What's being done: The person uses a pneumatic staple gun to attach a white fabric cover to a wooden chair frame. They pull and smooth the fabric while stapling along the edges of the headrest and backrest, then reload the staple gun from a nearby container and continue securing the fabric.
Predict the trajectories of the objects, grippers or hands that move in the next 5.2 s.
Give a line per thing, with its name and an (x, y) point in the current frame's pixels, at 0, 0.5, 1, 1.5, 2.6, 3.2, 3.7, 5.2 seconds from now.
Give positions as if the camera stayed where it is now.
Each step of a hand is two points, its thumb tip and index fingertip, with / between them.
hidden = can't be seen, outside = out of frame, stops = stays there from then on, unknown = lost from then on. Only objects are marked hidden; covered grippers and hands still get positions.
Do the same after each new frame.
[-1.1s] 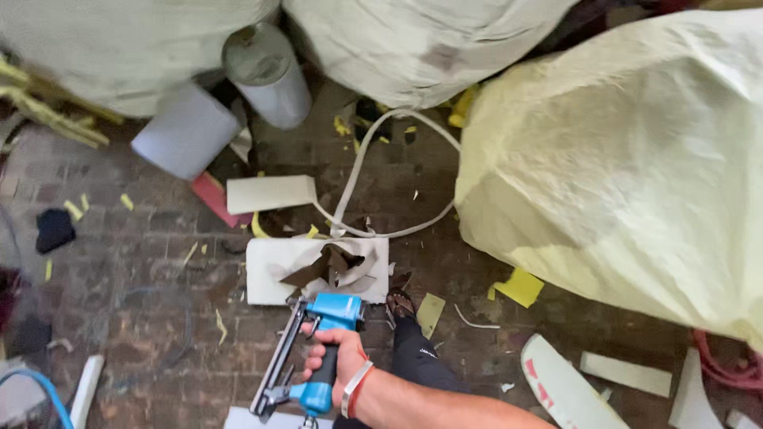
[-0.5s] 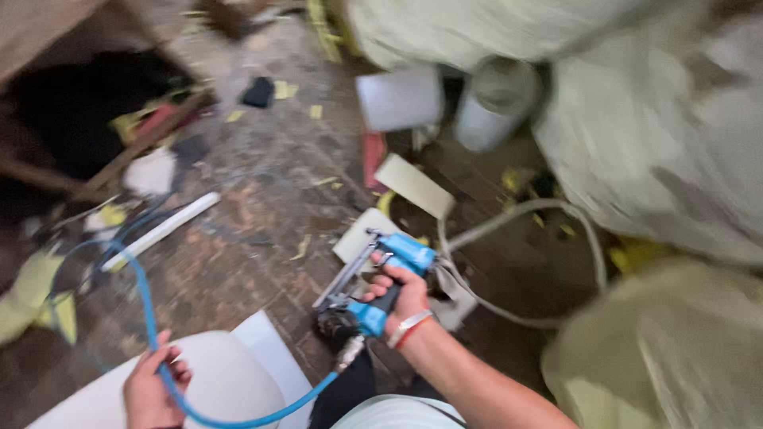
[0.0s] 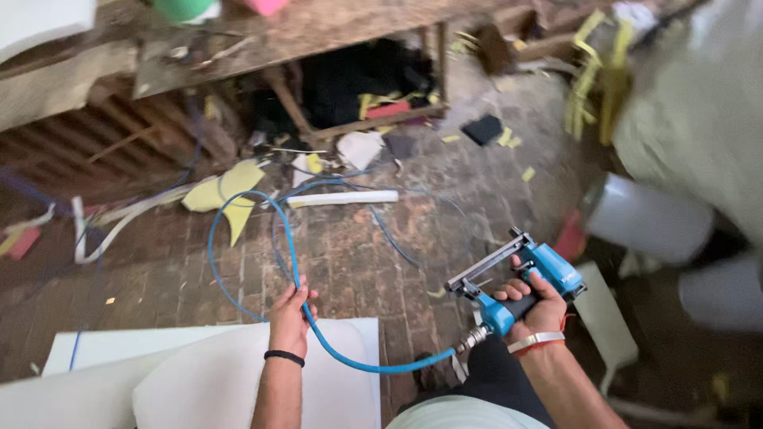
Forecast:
blue pneumatic staple gun: (520, 286) (372, 133) (244, 84) (155, 68) (157, 43) (143, 52) stops
glue-crusted spray gun with metal cup: hidden hidden hidden (108, 18) (108, 18) (117, 31) (94, 15) (29, 167)
light blue staple gun air hose: (298, 292) (282, 259) (239, 248) (179, 236) (176, 198) (179, 192) stops
dark blue spray gun air hose: hidden (183, 157) (183, 157) (183, 157) (183, 157) (183, 157) (183, 157) (153, 266)
left hand: (304, 290)/(306, 281) (261, 227)/(254, 225) (211, 210)/(199, 206) (140, 196)/(138, 199) (127, 162)/(135, 167) (127, 172)/(135, 177) (140, 180)/(147, 186) (91, 185)/(102, 194)
right hand: (533, 272)/(515, 259) (403, 137)/(389, 134) (276, 93)/(268, 97) (195, 76)/(187, 81) (184, 63)/(205, 66) (137, 39)/(126, 30) (113, 24)/(98, 4) (69, 145)/(59, 153)

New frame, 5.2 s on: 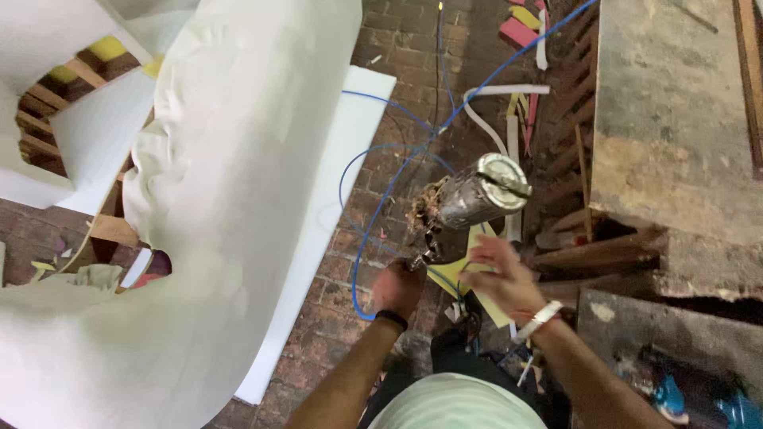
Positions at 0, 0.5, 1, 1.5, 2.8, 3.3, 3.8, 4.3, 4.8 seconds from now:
glue-crusted spray gun with metal cup: (467, 200) (494, 197) (429, 214) (380, 210) (591, 37) (638, 77) (700, 106) (698, 73) (611, 112)
light blue staple gun air hose: (372, 150) (372, 150) (372, 150) (372, 150) (372, 150) (394, 211) (414, 176) (524, 197) (524, 197)
dark blue spray gun air hose: (360, 256) (386, 251) (432, 307) (435, 301) (432, 230) (421, 215) (433, 212) (461, 207) (464, 201)
blue air hose of second staple gun: (507, 66) (507, 66) (507, 66) (507, 66) (507, 66) (507, 66) (507, 66) (565, 61) (576, 72)
left hand: (422, 269)/(412, 271) (457, 293)/(445, 271) (399, 362)/(405, 334) (351, 339)/(355, 327) (448, 254)/(454, 265) (394, 207)/(399, 210) (413, 161)/(417, 166) (493, 108)/(493, 110) (539, 120)/(536, 120)
right hand: (468, 278)/(482, 240) (436, 260)/(450, 228) (434, 274)/(402, 263) (398, 272)/(368, 256) (560, 109)/(531, 116) (577, 133)/(573, 139) (624, 151)/(642, 149) (625, 116)/(643, 112) (567, 141)/(578, 139)

